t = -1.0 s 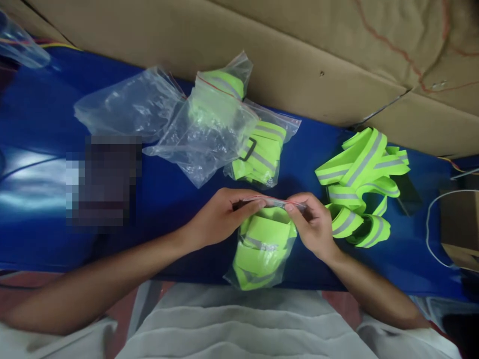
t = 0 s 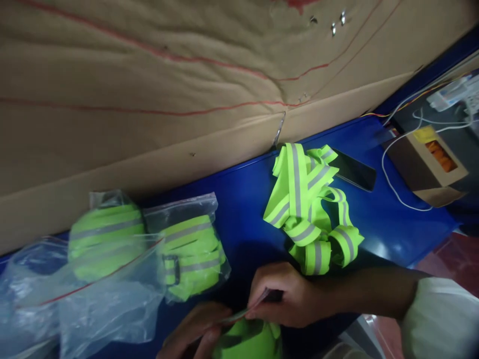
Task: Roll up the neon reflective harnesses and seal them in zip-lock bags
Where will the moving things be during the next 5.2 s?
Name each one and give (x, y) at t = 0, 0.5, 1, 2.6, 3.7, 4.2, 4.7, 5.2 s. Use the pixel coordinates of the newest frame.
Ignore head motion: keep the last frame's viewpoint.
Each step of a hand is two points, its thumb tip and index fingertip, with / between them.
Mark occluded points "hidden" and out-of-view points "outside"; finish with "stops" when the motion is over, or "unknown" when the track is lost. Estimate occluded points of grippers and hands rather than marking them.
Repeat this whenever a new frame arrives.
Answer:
zip-lock bag with rolled neon harness: (249, 337) (234, 358) (233, 353) (253, 312) (195, 256) (251, 182) (288, 133) (288, 133)
right hand: (247, 327)/(254, 322) (255, 286)/(256, 291) (264, 275)/(254, 286) (293, 271)/(275, 262) (351, 237)/(350, 239) (344, 254)/(341, 259) (340, 240)/(334, 243) (357, 215)/(360, 195)

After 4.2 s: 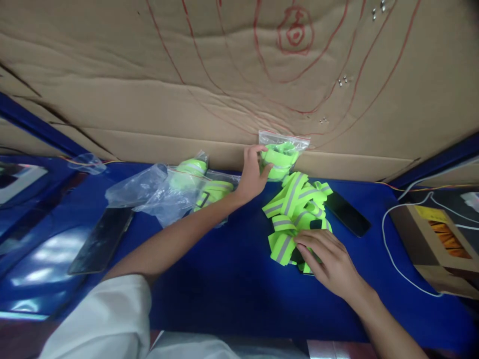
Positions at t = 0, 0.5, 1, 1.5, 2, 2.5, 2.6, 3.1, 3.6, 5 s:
zip-lock bag with rolled neon harness: (263, 174) (298, 163) stops
neon reflective harness with black buckle: (296, 239) (296, 239) (296, 239) (282, 234) (231, 238) (258, 224) (253, 228) (254, 236) (248, 252) (182, 236)
bagged neon harness with black slider: (214, 195) (214, 195) (214, 195) (217, 198) (200, 201) (200, 201) (200, 201) (200, 201) (200, 201) hidden
right hand: (301, 249)/(295, 244) (305, 242)/(297, 237) (320, 222)/(323, 205) (253, 262)/(241, 255) (224, 290)/(225, 242) (289, 227)/(287, 208) (274, 230)/(276, 207) (272, 221)/(279, 219) (275, 224)/(281, 229) (142, 183)/(178, 163)

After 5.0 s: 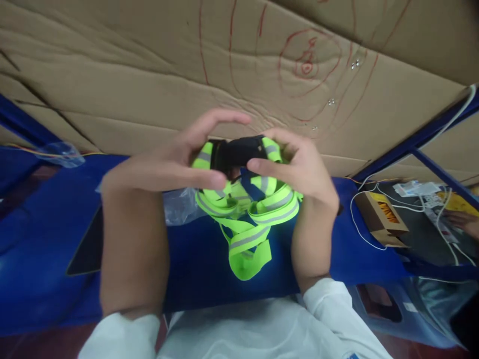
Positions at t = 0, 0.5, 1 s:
neon reflective harness with black buckle: (245, 199) (214, 201) (240, 171)
left hand: (239, 178)/(253, 117) (210, 134)/(210, 103) unknown
right hand: (246, 154)/(246, 146) (238, 220)/(217, 196) (271, 151)/(270, 115)

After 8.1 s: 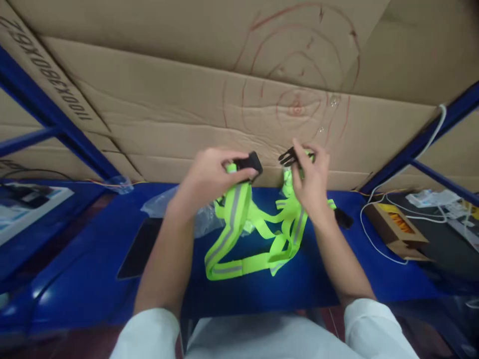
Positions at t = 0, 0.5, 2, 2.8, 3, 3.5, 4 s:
neon reflective harness with black buckle: (254, 224) (248, 212) (268, 210) (262, 206) (262, 207) (257, 207) (262, 209)
left hand: (255, 170)/(250, 158) (257, 177)/(257, 172) (283, 190)/(283, 180) (265, 163)/(263, 158) (261, 158)/(258, 167) (265, 177)/(270, 172) (269, 170)/(269, 174)
right hand: (298, 162)/(292, 137) (279, 169)/(269, 144) (284, 154)/(289, 172) (269, 172)/(268, 178) (270, 162)/(269, 174) (273, 174)/(268, 179) (273, 160)/(264, 173)

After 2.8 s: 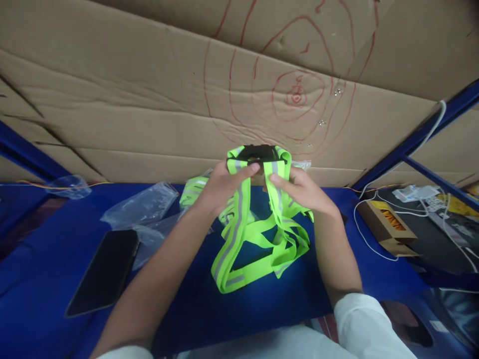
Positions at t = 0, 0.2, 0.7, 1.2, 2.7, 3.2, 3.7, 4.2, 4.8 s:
neon reflective harness with black buckle: (258, 217) (257, 218) (253, 222) (259, 222) (264, 221) (274, 218) (262, 221) (268, 198) (256, 205)
left hand: (261, 165)/(257, 158) (256, 159)/(252, 168) (263, 185)/(267, 176) (267, 173)/(265, 178) (283, 204)/(287, 195) (291, 209)/(288, 213) (277, 205)/(277, 199) (277, 217)/(274, 219) (276, 209)/(275, 200)
right hand: (267, 177)/(263, 182) (268, 164)/(266, 177) (273, 181)/(265, 185) (272, 162)/(259, 176) (270, 172)/(265, 164) (290, 157)/(289, 167) (263, 191)/(253, 172) (283, 166)/(270, 166) (249, 188)/(251, 168)

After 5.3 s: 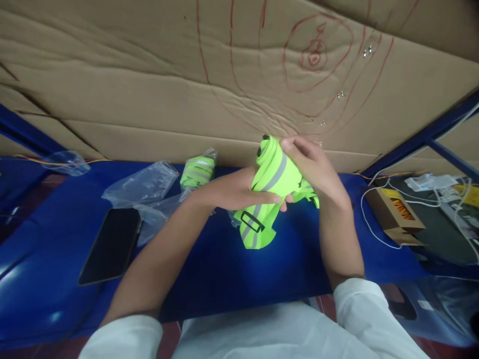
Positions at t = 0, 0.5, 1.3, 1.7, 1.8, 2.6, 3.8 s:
neon reflective harness with black buckle: (269, 184) (272, 181) (286, 180) (288, 168) (286, 166) (267, 187) (257, 183)
left hand: (286, 202)/(291, 201) (288, 194)/(287, 179) (293, 202)/(293, 195) (295, 201)/(290, 187) (288, 200)/(286, 185) (279, 203)/(277, 190) (274, 208)/(276, 212)
right hand: (284, 141)/(277, 154) (262, 163)/(270, 139) (284, 150)/(294, 130) (281, 156)/(293, 128) (285, 152)/(294, 132) (267, 204)/(258, 149) (259, 211)/(252, 144)

